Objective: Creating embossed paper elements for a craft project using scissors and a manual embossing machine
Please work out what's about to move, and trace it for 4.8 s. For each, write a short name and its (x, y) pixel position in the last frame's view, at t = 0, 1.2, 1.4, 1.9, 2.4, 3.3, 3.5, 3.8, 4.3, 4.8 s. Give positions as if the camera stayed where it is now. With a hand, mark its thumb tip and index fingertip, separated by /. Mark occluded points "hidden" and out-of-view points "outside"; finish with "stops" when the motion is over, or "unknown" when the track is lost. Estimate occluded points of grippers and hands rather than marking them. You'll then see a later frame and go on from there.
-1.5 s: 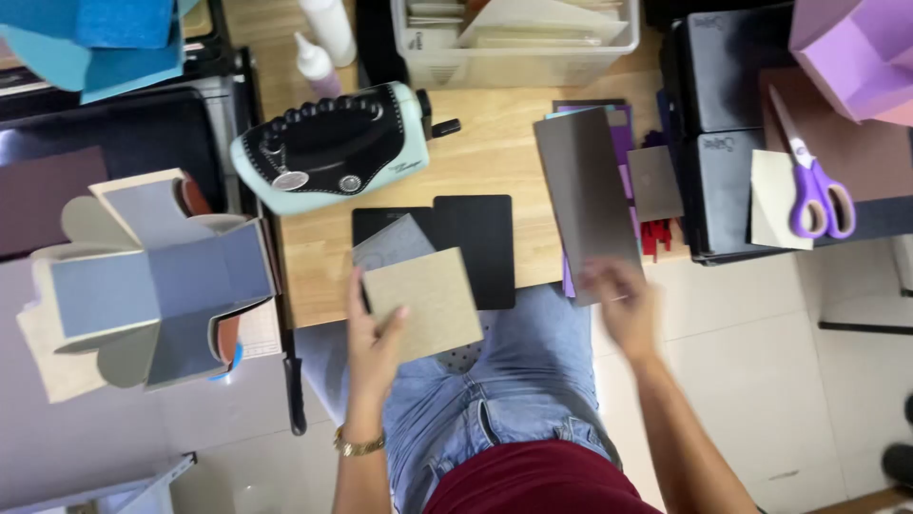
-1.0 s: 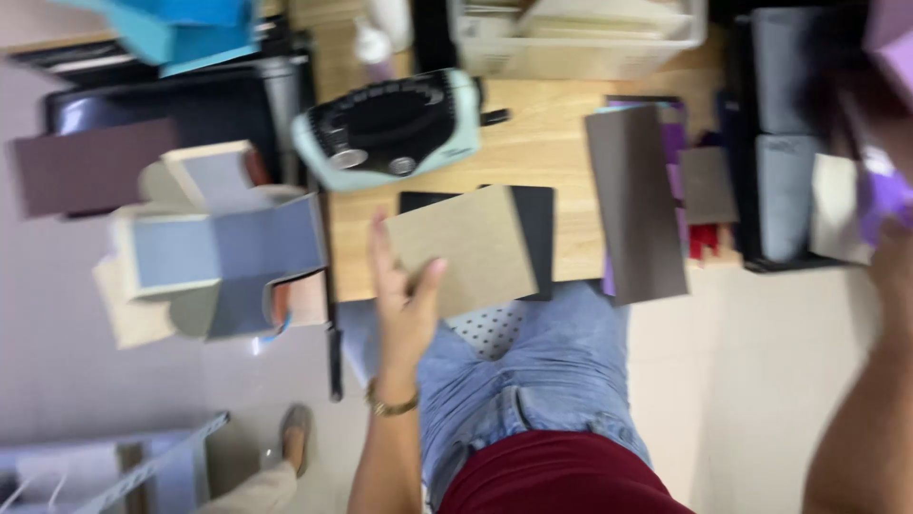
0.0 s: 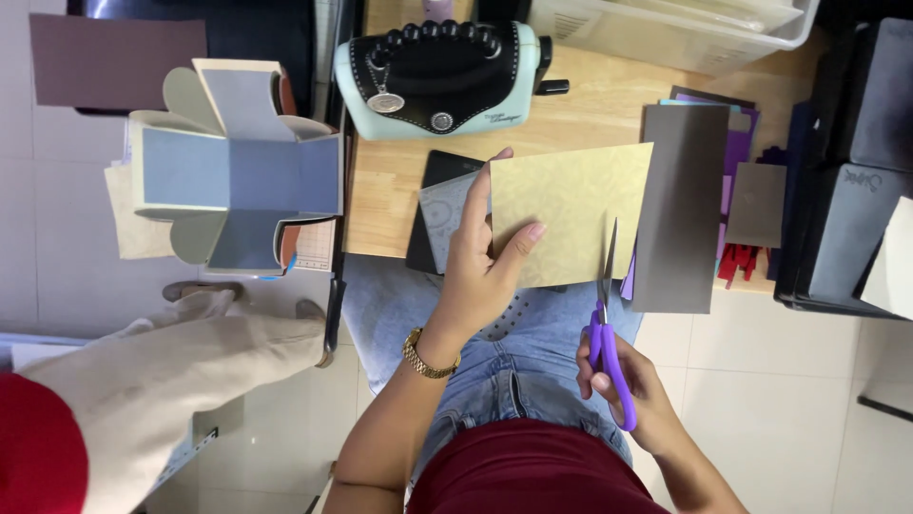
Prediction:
tan cardstock square: (571, 214) (604, 219) (617, 220) (673, 218) (707, 200) (579, 245) (602, 263) (604, 278) (628, 249) (516, 279)
purple-handled scissors: (603, 328) (642, 309) (654, 302) (703, 286) (730, 268) hidden hidden hidden hidden hidden
translucent embossing folder: (448, 217) (448, 217) (448, 217) (448, 217) (448, 217) (448, 217) (448, 217) (448, 217) (465, 233) (480, 239)
left hand: (538, 225)/(505, 157) (583, 224)/(550, 157) (596, 225)/(566, 158) (657, 212)/(639, 143) (709, 190)/(682, 144) (561, 247)/(543, 204) (582, 268)/(565, 227) (501, 274)/(478, 216) (417, 209)/(438, 190) (426, 209)/(447, 202)
right hand: (593, 377)/(580, 361) (613, 351)/(613, 360) (622, 340)/(621, 352) (659, 317)/(653, 328) (698, 272)/(689, 291) unknown

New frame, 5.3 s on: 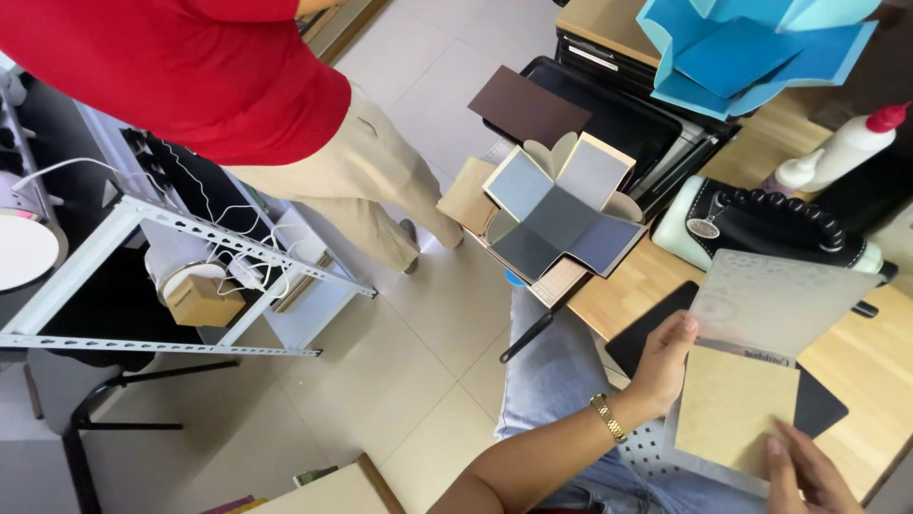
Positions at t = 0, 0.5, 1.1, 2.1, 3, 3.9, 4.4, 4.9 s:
tan cardstock square: (736, 410) (760, 425) (745, 421) (745, 411) (738, 413) (739, 424) (740, 411) (747, 427)
translucent embossing folder: (749, 364) (778, 379) (763, 372) (763, 379) (742, 391) (737, 428) (735, 415) (739, 434)
left hand: (693, 321)/(695, 341) (724, 331)/(739, 340) (713, 329)/(714, 354) (722, 325)/(749, 334) (702, 318)/(729, 320) (706, 390)/(746, 342) (720, 384)/(732, 363) (693, 352)/(757, 344)
right hand: (772, 435)/(784, 417) (808, 461)/(832, 434) (693, 466)/(749, 412) (692, 459)/(747, 395) (859, 463)/(789, 409) (778, 463)/(762, 419) (765, 455)/(758, 424) (770, 478)/(764, 428)

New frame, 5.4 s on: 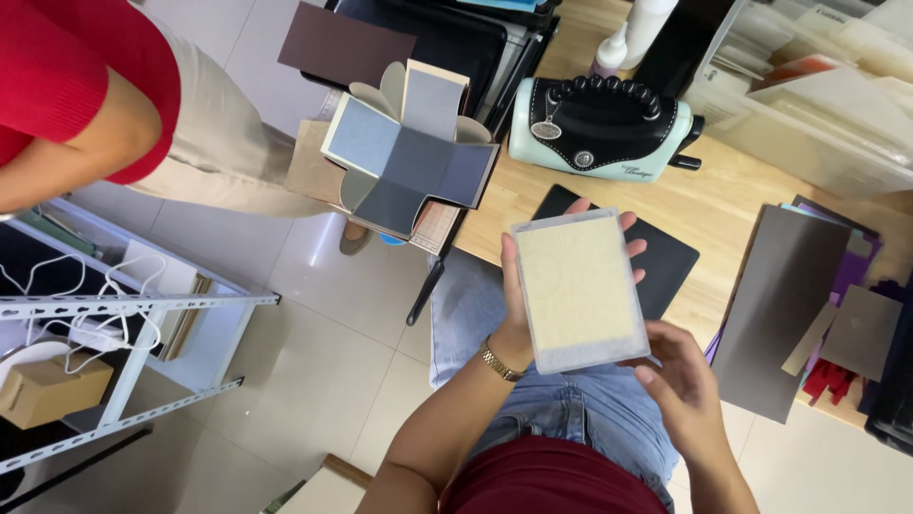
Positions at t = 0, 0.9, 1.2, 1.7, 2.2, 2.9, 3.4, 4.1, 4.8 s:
tan cardstock square: (576, 283) (599, 290) (599, 287) (601, 293) (597, 294) (590, 294) (612, 293) (632, 287) (655, 283)
translucent embossing folder: (579, 290) (605, 300) (603, 297) (604, 301) (600, 300) (590, 297) (612, 294) (632, 289) (656, 283)
black cutting plate: (558, 206) (558, 206) (558, 206) (558, 206) (558, 206) (558, 206) (558, 206) (563, 244) (622, 253)
left hand: (507, 233)/(589, 201) (528, 236)/(617, 208) (524, 232)/(611, 204) (523, 239)/(613, 210) (523, 239)/(612, 210) (518, 245)/(604, 212) (591, 274)/(559, 297) (534, 298)/(557, 255) (584, 306)/(615, 262)
right hand: (639, 366)/(639, 328) (589, 366)/(615, 352) (590, 367)/(619, 346) (588, 373)/(609, 341) (584, 370)/(606, 336) (635, 333)/(620, 322) (635, 332)/(629, 340) (652, 313)/(681, 288) (645, 306)/(650, 278)

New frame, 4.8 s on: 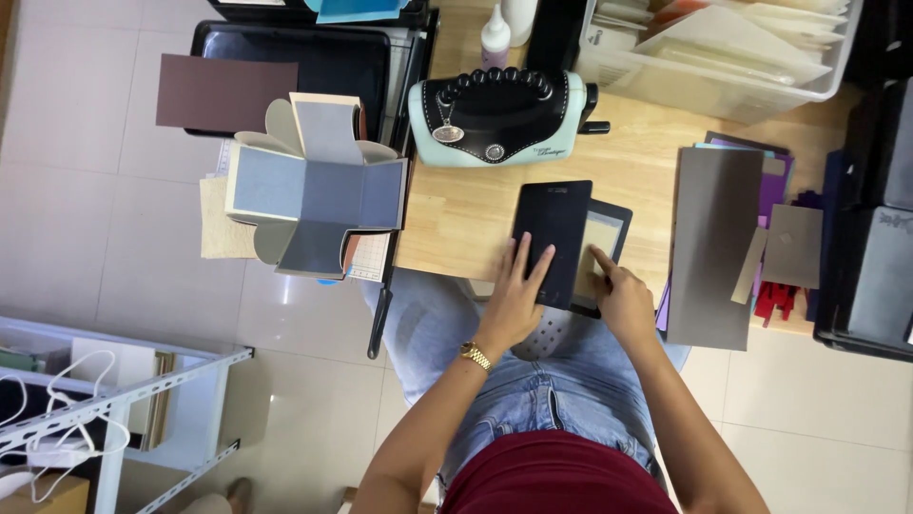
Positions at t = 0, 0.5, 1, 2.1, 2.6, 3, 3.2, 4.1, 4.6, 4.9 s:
black cutting plate: (549, 243) (583, 247) (594, 264) (571, 261) (531, 255) (531, 243) (550, 223) (500, 217) (501, 219) (517, 255)
black cutting plate: (606, 257) (602, 254) (599, 251) (505, 296) hidden hidden hidden hidden hidden hidden
mint and black embossing machine: (496, 119) (496, 119) (496, 119) (496, 119) (496, 119) (496, 119) (496, 119) (496, 119) (511, 137) (523, 181)
left hand: (537, 293)/(553, 245) (580, 311)/(589, 256) (584, 339)/(597, 274) (544, 275)/(530, 254) (546, 257)/(537, 239) (543, 254)/(532, 234) (545, 267)/(520, 249) (491, 242)/(464, 213) (485, 239)/(469, 208) (502, 270)/(482, 235)
right hand: (595, 276)/(594, 248) (626, 275)/(627, 252) (594, 303)/(598, 305) (571, 268)/(582, 248) unknown

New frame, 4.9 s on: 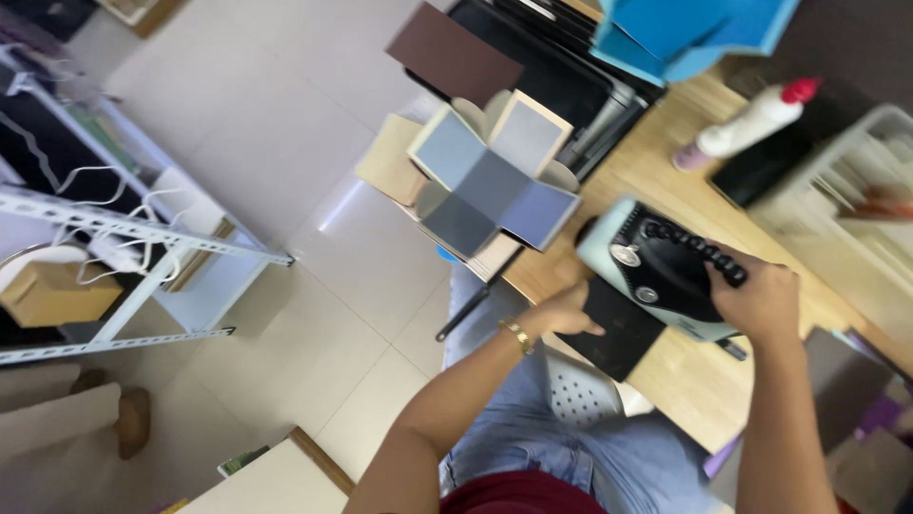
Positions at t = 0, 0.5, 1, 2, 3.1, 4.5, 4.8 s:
black cutting plate: (613, 327) (606, 353) (721, 264) stops
mint and black embossing machine: (666, 270) (683, 300) (688, 301) (697, 301) (681, 303) stops
left hand: (602, 334)/(595, 292) (601, 356)/(596, 307) (741, 350)/(727, 298) (778, 333)/(749, 295) (771, 336)/(745, 297) (766, 341)/(749, 300) (770, 344)/(751, 302)
right hand: (713, 268)/(711, 245) (759, 356)/(799, 309) (819, 396)/(823, 368) (813, 359)/(824, 364) (747, 359)/(747, 374) (805, 346)/(796, 349) (759, 433)/(771, 430)

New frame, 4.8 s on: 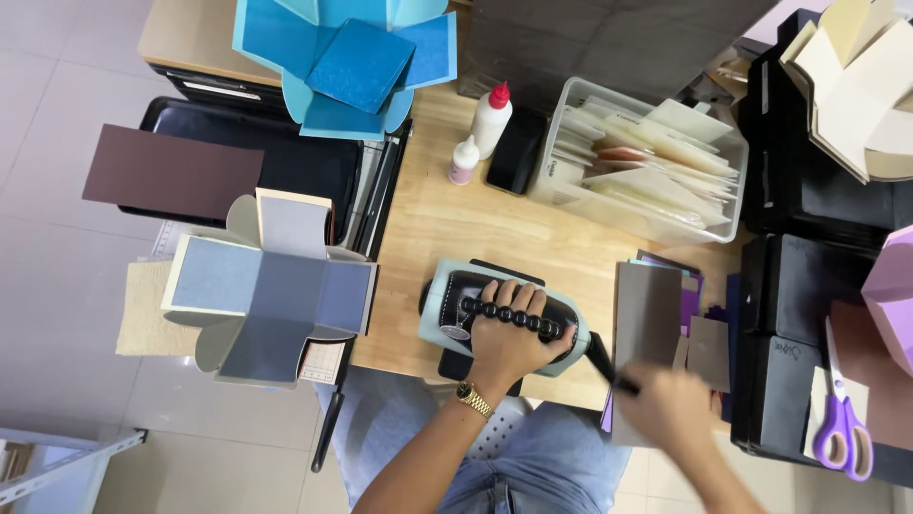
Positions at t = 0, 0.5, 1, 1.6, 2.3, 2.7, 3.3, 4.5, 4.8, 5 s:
right hand: (612, 383)/(619, 374) (615, 386)/(624, 381) (609, 383)/(620, 374) (632, 328)/(637, 333) (598, 318)/(598, 316) (626, 294)/(622, 289) (633, 336)/(627, 346) (615, 299)/(610, 302) (582, 404)/(587, 405) (627, 335)/(618, 335)

